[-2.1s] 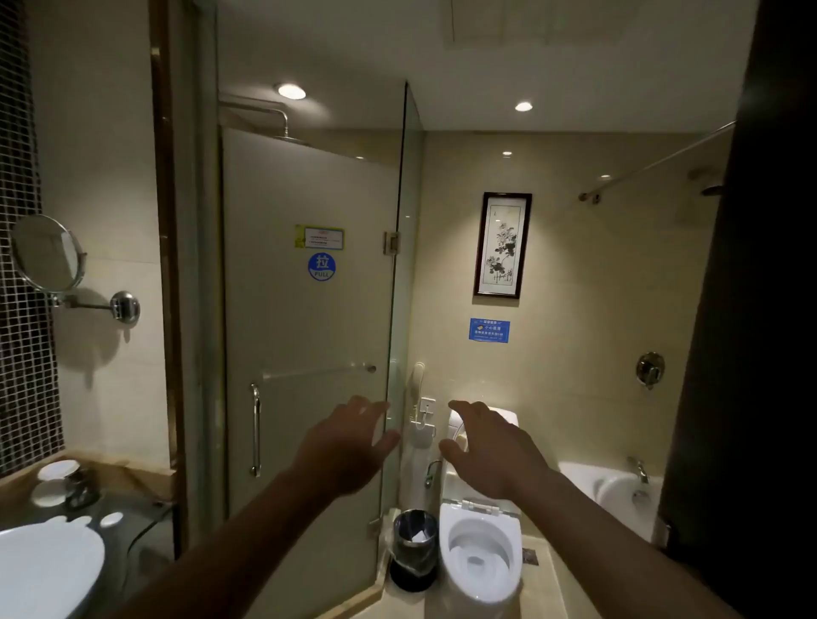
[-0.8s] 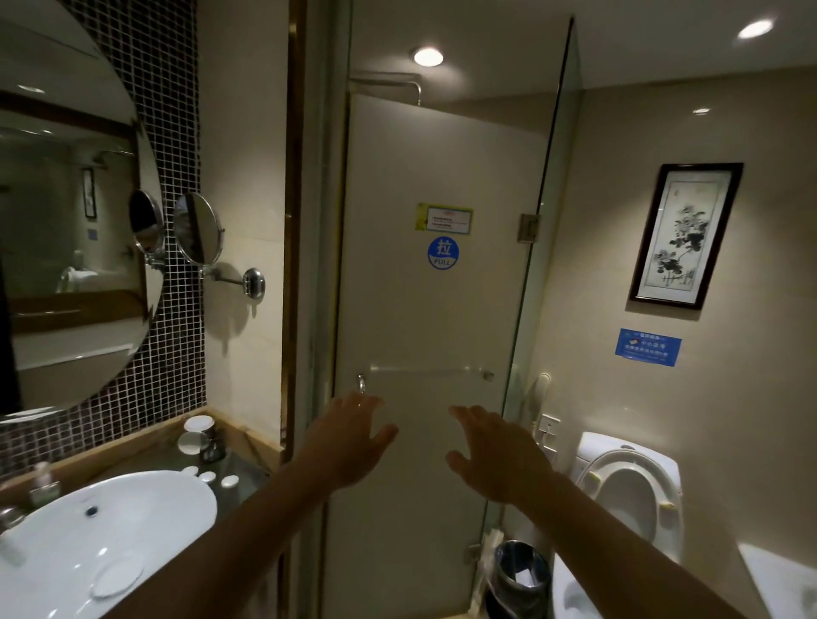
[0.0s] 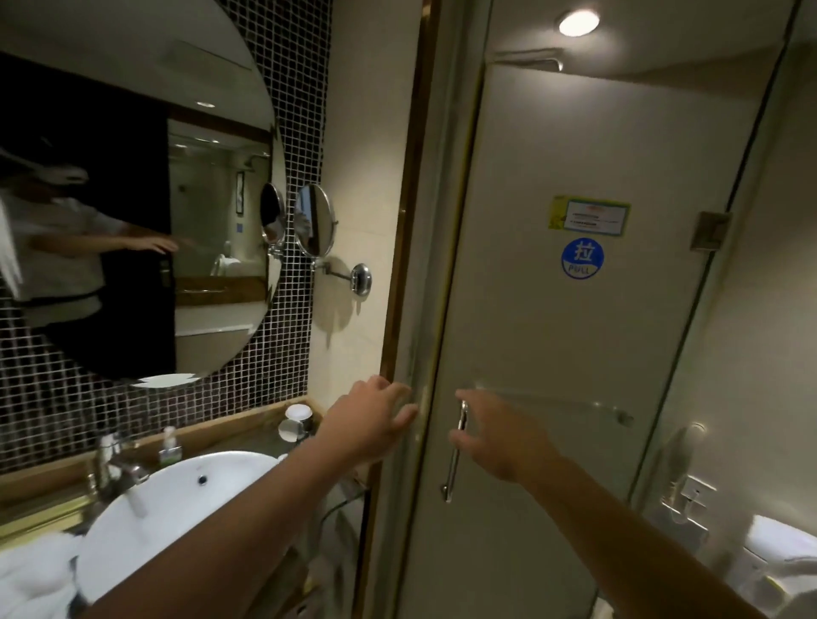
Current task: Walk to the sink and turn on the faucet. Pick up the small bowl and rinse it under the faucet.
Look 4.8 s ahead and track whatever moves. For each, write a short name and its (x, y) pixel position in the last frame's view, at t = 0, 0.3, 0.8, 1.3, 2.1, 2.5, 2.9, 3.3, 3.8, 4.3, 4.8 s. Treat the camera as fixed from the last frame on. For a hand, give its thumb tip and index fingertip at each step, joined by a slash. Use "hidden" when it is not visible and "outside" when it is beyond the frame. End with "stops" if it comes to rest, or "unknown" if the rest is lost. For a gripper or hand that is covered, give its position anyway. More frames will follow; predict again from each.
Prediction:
small white shell-shaped bowl: (215, 555) (215, 555) (215, 555) (215, 555) (215, 555) (215, 555) (215, 555) (215, 555) (215, 555) (206, 548) (185, 509)
left hand: (418, 403)/(413, 386) (363, 386)/(354, 371) (289, 382)/(277, 373) (237, 363)/(231, 357) (204, 377)/(195, 375) (191, 400)/(186, 404) (185, 451)/(180, 453) (185, 506)/(178, 514) (191, 550)/(188, 558) (179, 540)/(176, 548) (160, 506)/(157, 504)
right hand: (448, 431)/(457, 387) (391, 408)/(394, 368) (322, 399)/(324, 373) (267, 370)/(269, 345) (229, 375)/(226, 363) (204, 401)/(204, 395) (198, 457)/(195, 454) (210, 510)/(206, 508) (223, 524)/(217, 530) (220, 519)/(215, 524) (201, 493)/(199, 487)

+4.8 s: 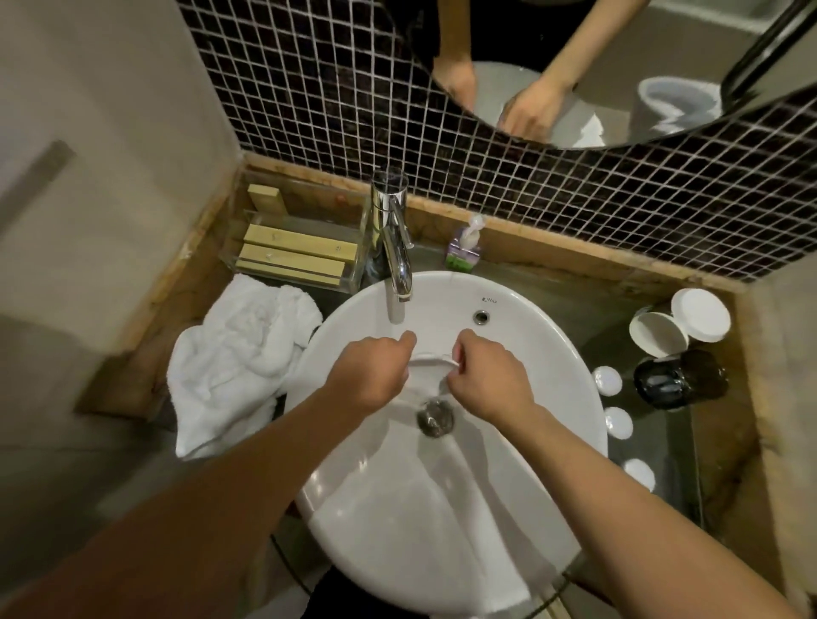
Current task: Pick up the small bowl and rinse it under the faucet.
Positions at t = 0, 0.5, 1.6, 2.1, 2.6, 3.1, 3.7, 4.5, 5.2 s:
small white shell-shaped bowl: (429, 378) (375, 361) (367, 331) (367, 353) (374, 346) (369, 348) (383, 357) (393, 358) (392, 374)
crumpled white hand towel: (239, 360) (239, 360) (236, 343) (244, 362) (246, 360) (249, 363) (247, 375) (251, 372) (259, 371)
left hand: (402, 355)/(400, 350) (348, 333)/(346, 317) (352, 311)/(342, 281) (346, 331)/(342, 316) (365, 336)/(359, 353) (359, 330)/(359, 338) (375, 344)/(355, 368) (382, 347)/(381, 345) (378, 349)/(379, 346)
right hand: (459, 373)/(459, 365) (401, 341)/(405, 338) (368, 308)/(377, 313) (374, 330)/(384, 331) (379, 328)/(383, 326) (374, 328)/(378, 330) (386, 326)/(386, 351) (396, 347)/(388, 352) (407, 354)/(394, 356)

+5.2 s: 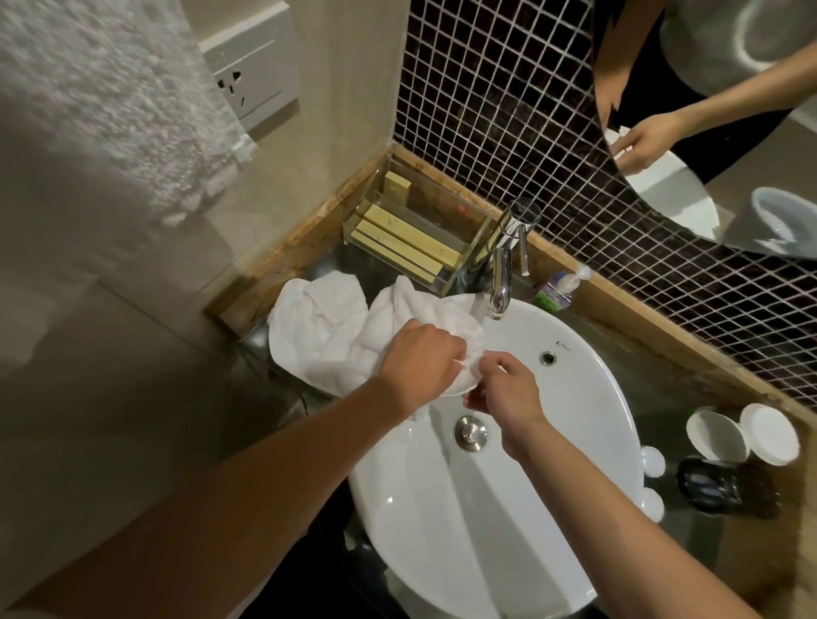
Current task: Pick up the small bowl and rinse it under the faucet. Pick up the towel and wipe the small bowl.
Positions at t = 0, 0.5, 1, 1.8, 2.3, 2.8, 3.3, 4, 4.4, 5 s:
small white shell-shaped bowl: (465, 379) (473, 373) (469, 373) (461, 373) (445, 374) (442, 351) (429, 335) (489, 352) (588, 388) (677, 385)
crumpled white hand towel: (364, 334) (365, 342) (367, 338) (363, 335) (343, 330) (333, 326) (339, 327) (344, 319) stops
left hand: (462, 353)/(461, 351) (455, 366)/(448, 385) (468, 345)/(480, 346) (445, 356)/(453, 346) (399, 343)/(427, 326) (394, 350)/(414, 311) (353, 363)/(369, 327) (464, 323)/(479, 313) (574, 358)/(583, 342) (670, 376)/(660, 361)
right hand: (485, 367)/(471, 364) (493, 367)/(482, 365) (482, 352)/(477, 361) (487, 358)/(471, 353) (477, 358)/(464, 352) (475, 334)/(465, 328) (461, 321)/(452, 316) (527, 364)/(518, 342) (614, 411)/(622, 389) (698, 398)/(699, 387)

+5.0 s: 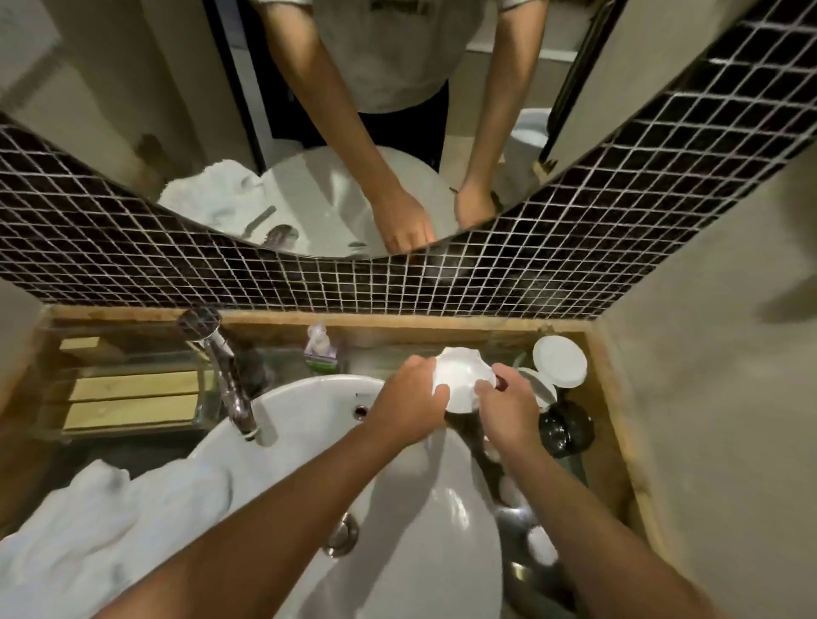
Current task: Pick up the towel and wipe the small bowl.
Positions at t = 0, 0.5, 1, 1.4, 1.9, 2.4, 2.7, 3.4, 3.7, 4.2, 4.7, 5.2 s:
small round white soap: (492, 448) (492, 448) (492, 448) (492, 448) (492, 448) (492, 448) (492, 448) (488, 434) (486, 428) (453, 394) hidden hidden
small round white soap: (511, 491) (511, 491) (511, 491) (511, 491) (511, 491) (511, 491) (511, 491) (510, 490) (507, 489) (483, 438) (468, 385) (459, 378)
left hand: (444, 381)/(438, 365) (446, 373)/(439, 359) (440, 376)/(429, 360) (441, 372)/(430, 360) (444, 378)/(432, 352) (488, 427)/(483, 414) (512, 457)/(512, 434) (509, 456)/(507, 425) (486, 443)/(489, 413) (451, 404)/(458, 377) (440, 382)/(447, 358) (443, 382)/(445, 365)
right hand: (481, 381)/(480, 367) (474, 377)/(478, 369) (469, 374)/(476, 366) (470, 370)/(473, 364) (474, 375)/(483, 362) (509, 447)/(516, 420) (514, 489)/(523, 460) (503, 502)/(507, 465) (503, 503)/(508, 467) (481, 447)/(483, 418) (464, 382)/(469, 360) (456, 380)/(461, 368)

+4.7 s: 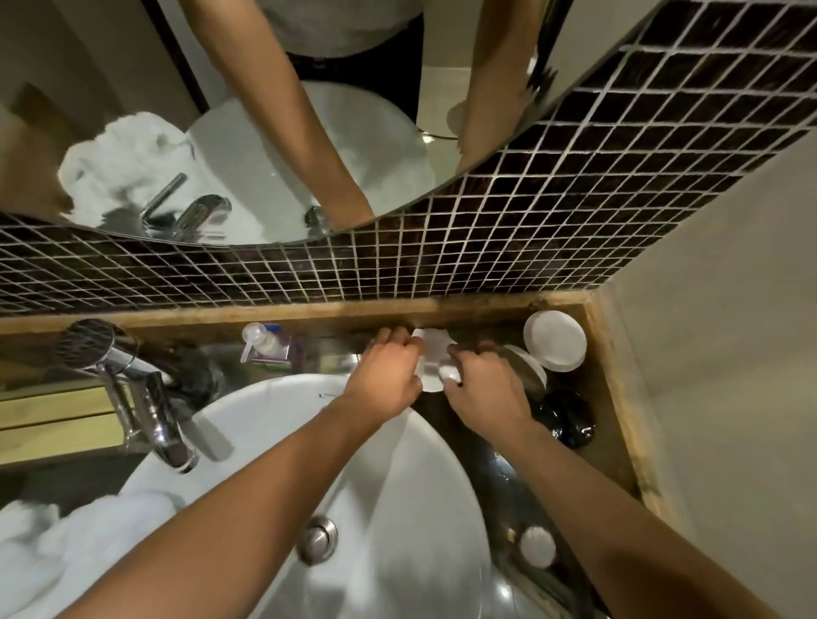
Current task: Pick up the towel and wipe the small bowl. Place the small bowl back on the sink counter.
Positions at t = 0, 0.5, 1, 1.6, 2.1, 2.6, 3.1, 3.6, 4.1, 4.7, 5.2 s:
small round white soap: (537, 546) (537, 546) (537, 546) (537, 546) (537, 546) (526, 539) (516, 497) (467, 426) (425, 364) (441, 360) (435, 362)
left hand: (417, 373)/(424, 343) (420, 372)/(422, 352) (425, 369)/(427, 352) (459, 428)/(458, 396) (503, 525)/(501, 485) (498, 511)/(497, 479) (486, 481)/(485, 460) (425, 392)/(426, 370) (420, 370)/(420, 351) (428, 372)/(428, 345) (416, 365)/(416, 335)
right hand: (445, 371)/(450, 344) (436, 368)/(441, 353) (446, 371)/(447, 349) (482, 429)/(486, 389) (530, 546)/(539, 503) (524, 546)/(530, 514) (518, 507)/(522, 481) (460, 395)/(456, 371) (437, 371)/(432, 345) (446, 369)/(445, 345) (440, 366)/(440, 340)

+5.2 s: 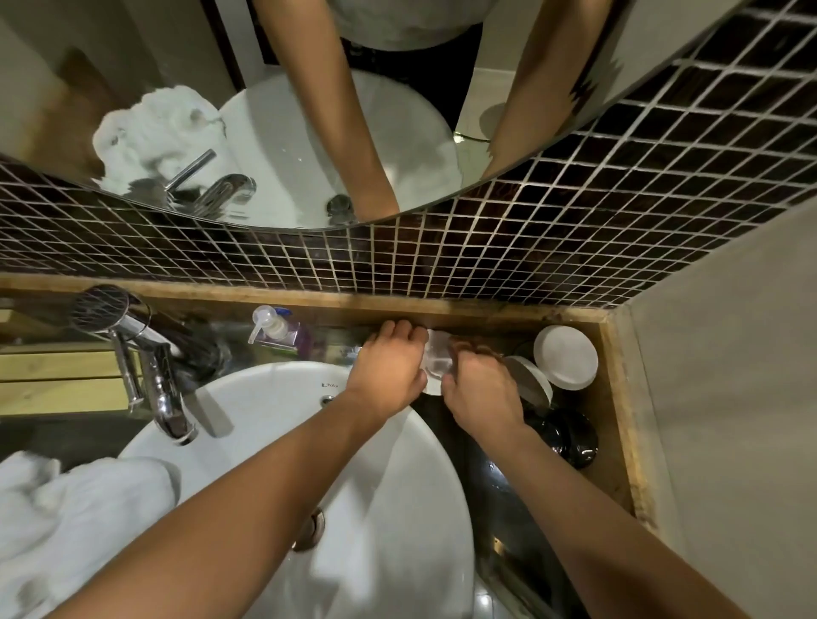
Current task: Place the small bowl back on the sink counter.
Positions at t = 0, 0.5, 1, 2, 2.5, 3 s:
left hand: (421, 366)/(425, 336) (440, 367)/(443, 339) (443, 370)/(447, 333) (421, 368)/(406, 355) (427, 383)/(414, 375) (426, 361)/(413, 337)
right hand: (445, 370)/(448, 343) (460, 374)/(455, 362) (448, 372)/(442, 357) (456, 392)/(468, 358) (454, 391)/(462, 354) (446, 376)/(454, 345)

